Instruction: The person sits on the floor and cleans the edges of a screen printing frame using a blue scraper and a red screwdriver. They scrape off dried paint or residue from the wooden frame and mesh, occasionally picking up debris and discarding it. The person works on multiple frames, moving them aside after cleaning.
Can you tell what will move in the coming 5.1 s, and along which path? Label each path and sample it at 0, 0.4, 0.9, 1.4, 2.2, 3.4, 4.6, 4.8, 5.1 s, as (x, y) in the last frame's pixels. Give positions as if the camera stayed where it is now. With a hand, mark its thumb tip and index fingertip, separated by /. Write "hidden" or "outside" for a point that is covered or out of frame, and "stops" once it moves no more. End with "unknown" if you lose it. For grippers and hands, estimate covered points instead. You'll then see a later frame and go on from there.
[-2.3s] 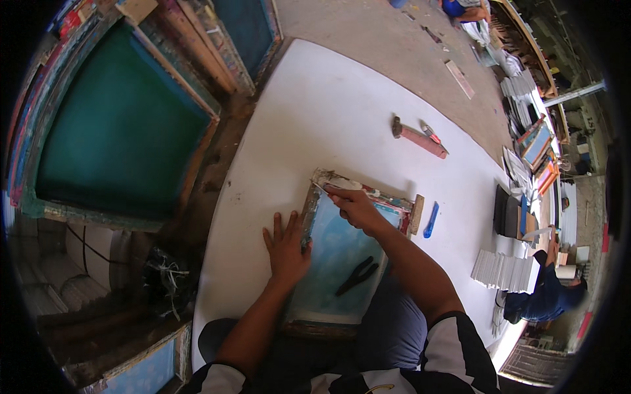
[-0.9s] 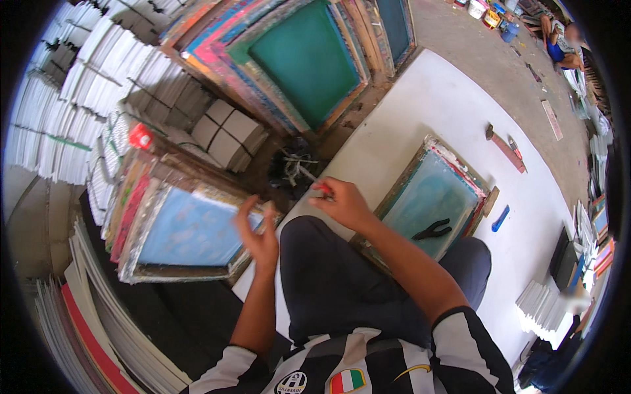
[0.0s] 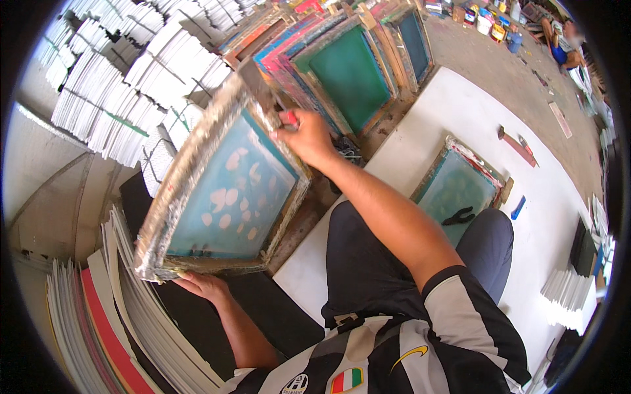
red-handled screwdriver: (287, 117) (293, 91) (337, 157) (332, 166) (305, 179) (300, 188) (451, 169) (456, 165) (450, 162)
wooden screen frame with light blue spotted mesh: (233, 192) (223, 175) (245, 166) (233, 181) (235, 208) (252, 210) (256, 213) stops
left hand: (180, 274)/(165, 264) (162, 261)/(157, 245) (177, 247)/(176, 231) (185, 261)/(178, 247) (176, 275)/(168, 255) (197, 243)/(185, 248) (431, 175)/(421, 165) (437, 180)/(427, 168) (438, 180)/(429, 169)
right hand: (270, 135)/(282, 120) (272, 103)/(274, 96) (320, 153)/(314, 140) (319, 167)/(317, 155) (295, 181)/(298, 168) (295, 191)/(299, 176) (447, 171)/(450, 167) (456, 170)/(457, 163) (455, 171)/(454, 162)

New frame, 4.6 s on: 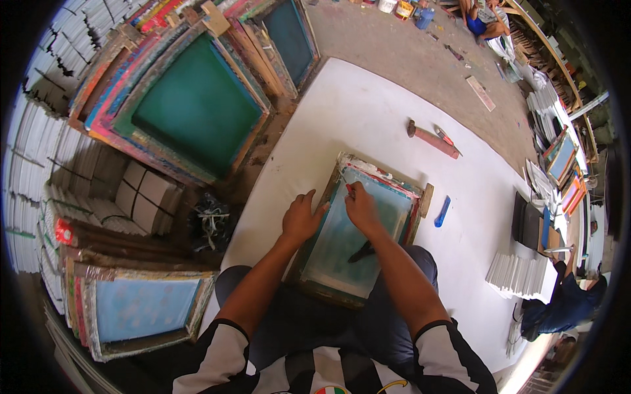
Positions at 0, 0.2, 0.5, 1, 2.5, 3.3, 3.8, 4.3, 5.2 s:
left hand: (325, 206)/(311, 193) (334, 208)/(320, 194) (335, 207)/(323, 194) stops
right hand: (345, 196)/(348, 189) (356, 191)/(358, 181) (356, 193)/(353, 181) (358, 197)/(354, 182) (360, 193)/(353, 179) (362, 185)/(357, 178) (360, 195)/(354, 184) (360, 201)/(352, 186) (359, 194)/(354, 188)

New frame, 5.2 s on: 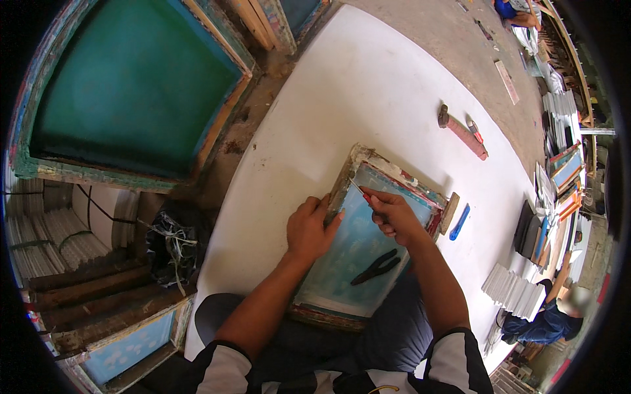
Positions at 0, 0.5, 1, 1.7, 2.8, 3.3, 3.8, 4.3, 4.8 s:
red-handled screwdriver: (365, 195) (362, 193) (355, 194) (354, 193) (373, 189) (374, 184) (369, 185) (361, 188) (360, 190)
left hand: (342, 215)/(330, 197) (343, 214)/(330, 196) (342, 214)/(331, 196) (341, 214)/(329, 197) (337, 201)/(326, 186) (343, 180)/(337, 174) (335, 176)/(328, 174) (322, 182)/(319, 182) (283, 241)/(279, 243)
right hand: (373, 198)/(366, 187) (372, 207)/(366, 189) (366, 224)/(361, 195) (362, 222)/(360, 194) (372, 203)/(375, 185) (374, 196)/(377, 181) (370, 197)/(372, 181) (363, 200)/(365, 185) (364, 202)/(362, 185)

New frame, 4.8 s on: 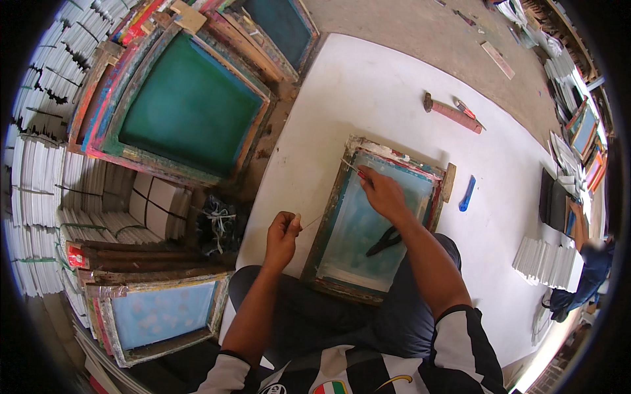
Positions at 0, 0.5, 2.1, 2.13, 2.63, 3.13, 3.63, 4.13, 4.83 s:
left hand: (299, 216)/(299, 221) (335, 198)/(323, 194) (343, 211)/(334, 192) stops
right hand: (362, 181)/(360, 169) (363, 192)/(358, 182) (372, 188)/(361, 176) (372, 188)/(362, 176) (373, 187)/(366, 176) (369, 189)/(362, 179) (370, 191)/(363, 179) (372, 192)/(362, 180) (370, 187)/(360, 175)

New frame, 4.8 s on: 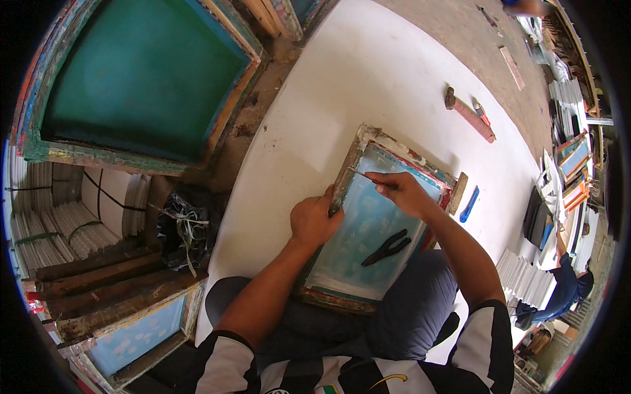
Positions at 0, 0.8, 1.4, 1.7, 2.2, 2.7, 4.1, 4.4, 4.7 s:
red-handled screwdriver: (365, 175) (363, 179) (358, 184) (357, 186) (361, 188) (359, 193) (353, 186) (355, 190) (361, 175)
left hand: (340, 210)/(330, 186) (340, 210)/(329, 184) (340, 209)/(332, 188) (339, 210)/(331, 189) (338, 208)/(332, 188) (340, 208)/(333, 189) (339, 206)/(332, 189) (337, 206)/(332, 187) (342, 184)/(329, 171)
right hand: (376, 188)/(366, 171) (376, 193)/(367, 178) (375, 205)/(366, 184) (370, 210)/(362, 184) (368, 199)/(360, 187) (369, 208)/(365, 188) (368, 206)/(359, 189) (363, 199)/(352, 189) (368, 178)/(359, 170)

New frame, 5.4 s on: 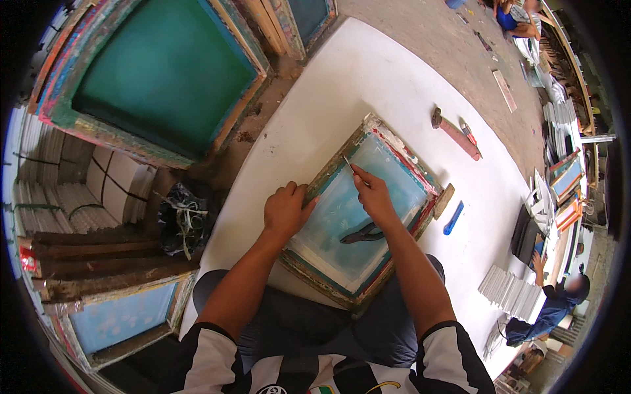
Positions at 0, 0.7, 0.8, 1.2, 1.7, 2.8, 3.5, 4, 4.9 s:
red-handled screwdriver: (355, 171) (350, 170) (349, 171) (348, 168) (343, 155) (353, 172) (350, 169) (351, 170) (357, 189)
left hand: (316, 199)/(304, 189) (320, 199)/(310, 183) (320, 199)/(310, 182) (317, 200)/(310, 183) (321, 201)/(314, 185) (325, 200)/(317, 178) stops
right hand: (355, 177)/(353, 166) (357, 188)/(354, 171) (357, 188)/(354, 171) (359, 186)/(354, 170) (349, 174)/(347, 159) (360, 189)/(357, 174) (366, 197)/(356, 171) (359, 190)/(354, 174) (356, 196)/(360, 182)

